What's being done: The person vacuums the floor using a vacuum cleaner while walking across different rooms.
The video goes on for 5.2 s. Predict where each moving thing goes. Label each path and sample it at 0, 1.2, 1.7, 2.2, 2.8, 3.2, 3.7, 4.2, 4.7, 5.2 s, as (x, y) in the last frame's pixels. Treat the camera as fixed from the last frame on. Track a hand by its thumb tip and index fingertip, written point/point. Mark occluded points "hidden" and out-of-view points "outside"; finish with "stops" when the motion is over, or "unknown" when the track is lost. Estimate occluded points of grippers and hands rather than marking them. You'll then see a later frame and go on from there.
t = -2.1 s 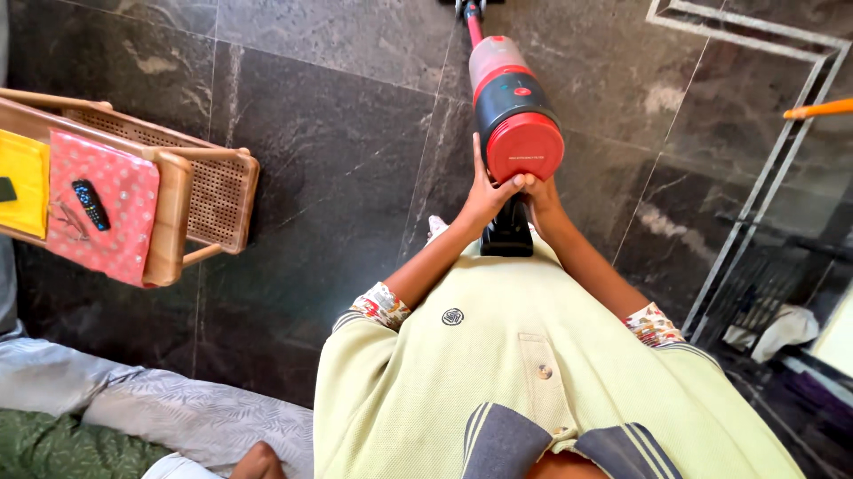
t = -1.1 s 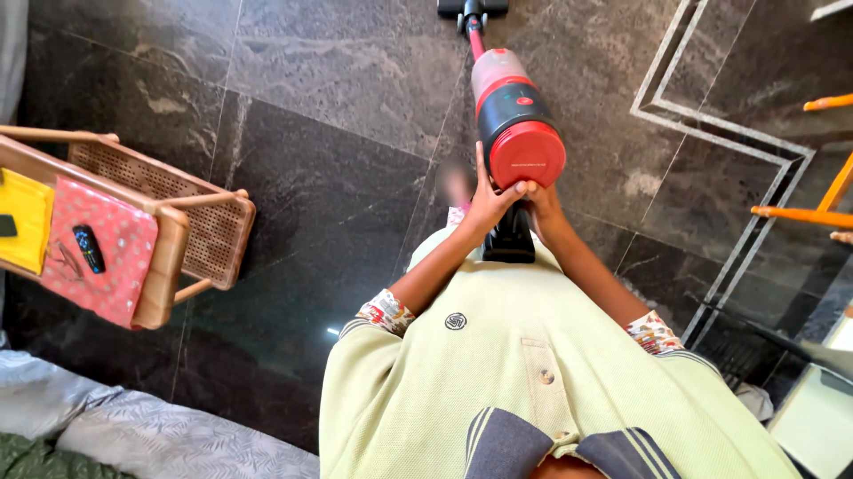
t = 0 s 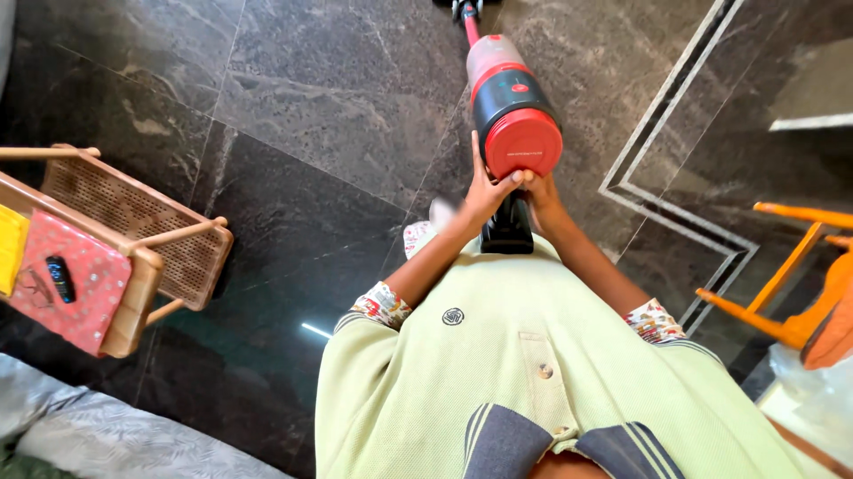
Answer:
red and black stick vacuum cleaner: (512, 102) outside outside outside outside outside outside outside outside outside
left hand: (521, 174)/(469, 134) outside outside outside outside outside outside outside outside outside
right hand: (533, 175)/(518, 151) outside outside outside outside outside outside outside outside outside

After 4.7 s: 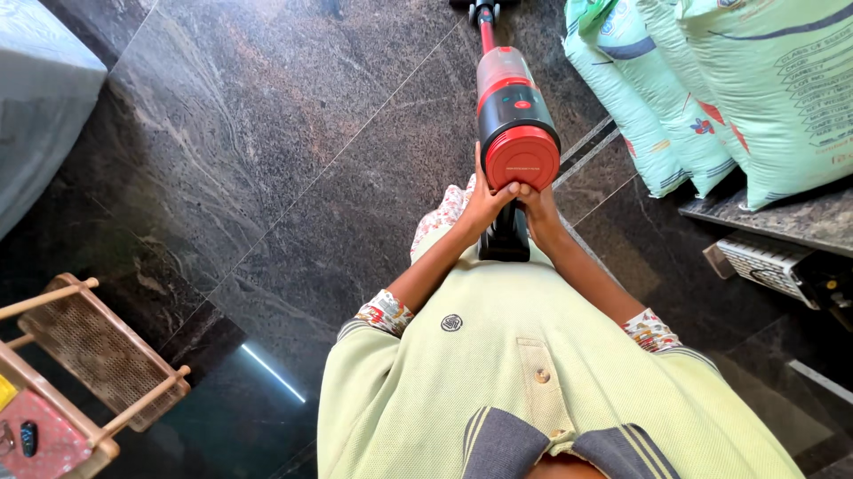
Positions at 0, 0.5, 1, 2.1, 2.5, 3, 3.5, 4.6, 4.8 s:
red and black stick vacuum cleaner: (514, 118) (499, 43) outside outside outside outside outside outside outside
left hand: (519, 186)/(475, 142) (499, 115)/(462, 81) (468, 33)/outside outside outside outside outside outside outside
right hand: (526, 187)/(516, 165) (505, 109)/(502, 92) (469, 16)/(473, 10) outside outside outside outside outside outside

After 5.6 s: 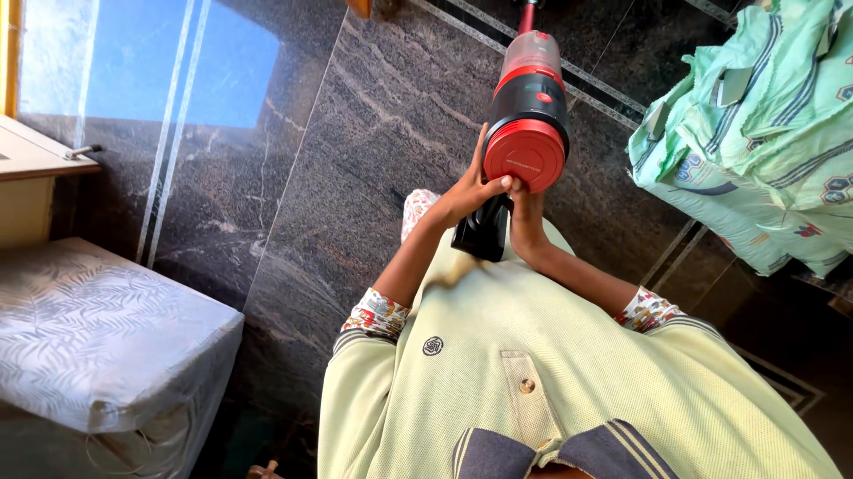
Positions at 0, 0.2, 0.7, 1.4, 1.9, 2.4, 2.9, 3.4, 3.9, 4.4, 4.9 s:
red and black stick vacuum cleaner: (529, 109) (526, 78) (561, 1) (522, 45) (489, 108) (544, 158) (583, 160) (592, 81) (579, 3) outside outside
left hand: (511, 181)/(483, 125) (506, 153)/(478, 97) (539, 80)/(507, 29) (497, 119)/(471, 62) (467, 180)/(443, 120) (541, 232)/(496, 179) (591, 233)/(536, 182) (602, 154)/(542, 112) (587, 81)/(529, 46) outside outside
right hand: (517, 178)/(511, 164) (509, 150)/(504, 137) (545, 80)/(542, 69) (505, 129)/(509, 116) (474, 183)/(481, 163) (549, 234)/(539, 206) (596, 234)/(579, 205) (612, 153)/(592, 129) (596, 74)/(583, 57) outside outside

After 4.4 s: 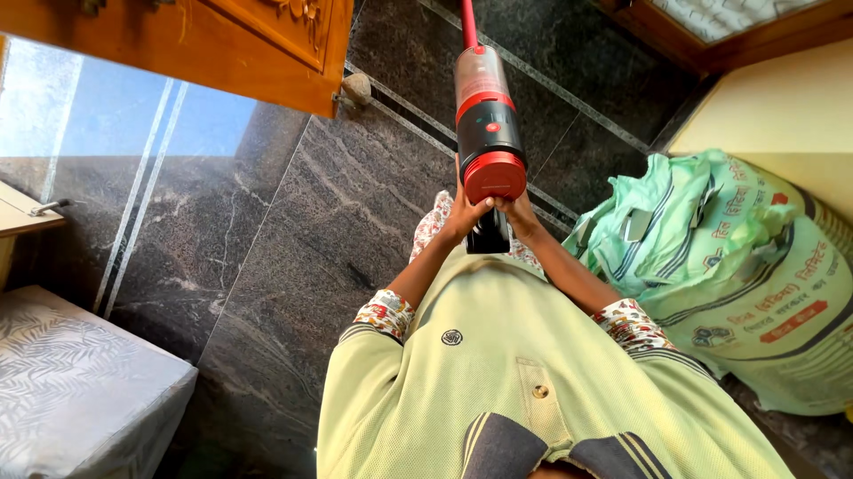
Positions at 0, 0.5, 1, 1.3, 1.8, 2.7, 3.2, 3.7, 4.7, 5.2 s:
red and black stick vacuum cleaner: (488, 134) (480, 106) (496, 119) (528, 132) (536, 100) (487, 170) (464, 254) (483, 312) (519, 324) (523, 266)
left hand: (495, 202)/(455, 154) (480, 177)/(442, 127) (510, 194)/(456, 153) (553, 206)/(489, 168) (565, 167)/(497, 140) (498, 234)/(452, 192) (473, 316)/(432, 263) (493, 370)/(450, 314) (541, 386)/(489, 334) (550, 330)/(491, 285)
right hand: (496, 199)/(494, 172) (485, 172)/(477, 161) (520, 192)/(507, 172) (562, 204)/(545, 180) (575, 166)/(553, 143) (506, 241)/(491, 215) (475, 326)/(466, 292) (498, 384)/(490, 341) (550, 389)/(534, 356) (558, 334)/(540, 303)

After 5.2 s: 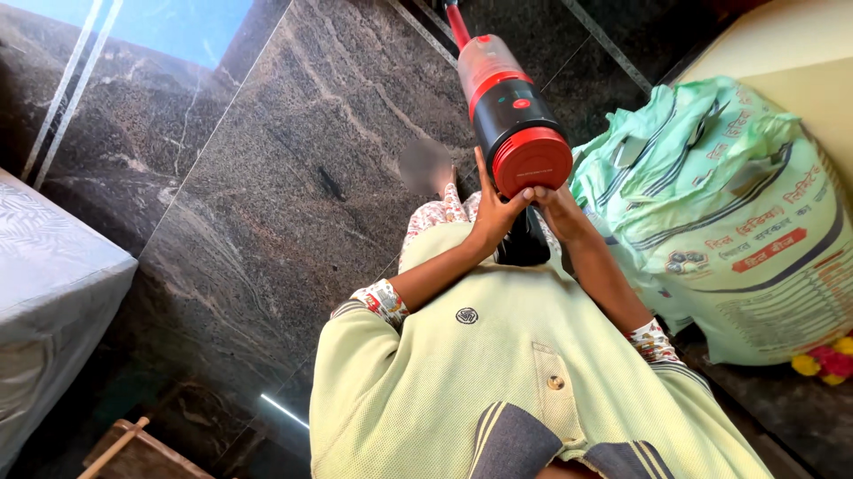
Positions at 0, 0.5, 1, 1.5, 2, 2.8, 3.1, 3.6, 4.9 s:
red and black stick vacuum cleaner: (513, 116) (569, 36) outside outside outside (568, 40) (541, 74) (502, 147) (506, 272)
left hand: (530, 191)/(473, 151) (611, 106)/(526, 91) (631, 42)/(540, 42) outside outside (610, 106)/(527, 90) (572, 141)/(500, 113) (518, 213)/(465, 172) (518, 325)/(471, 274)
right hand: (540, 189)/(523, 168) (617, 103)/(590, 89) (636, 36)/(605, 32) outside outside (616, 102)/(587, 89) (581, 140)/(558, 121) (525, 217)/(512, 190) (526, 338)/(512, 301)

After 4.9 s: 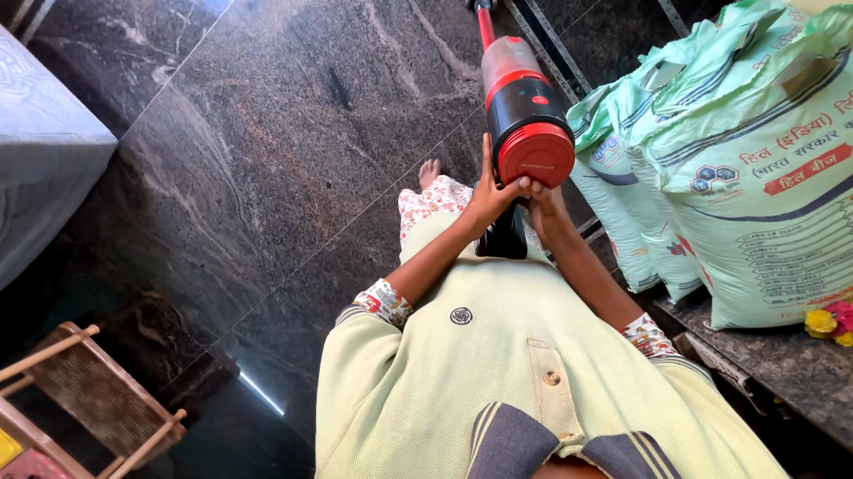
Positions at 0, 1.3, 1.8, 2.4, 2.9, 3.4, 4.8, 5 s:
red and black stick vacuum cleaner: (525, 113) (520, 244) (578, 260) (582, 200) (565, 143) (565, 53) outside outside
left hand: (529, 179)/(482, 131) (531, 302)/(483, 254) (599, 313)/(536, 271) (612, 260)/(543, 227) (599, 200)/(531, 181) (614, 104)/(539, 104) outside outside
right hand: (537, 184)/(525, 158) (541, 317)/(526, 283) (616, 335)/(585, 296) (624, 264)/(598, 233) (608, 203)/(585, 180) (619, 107)/(593, 92) outside outside

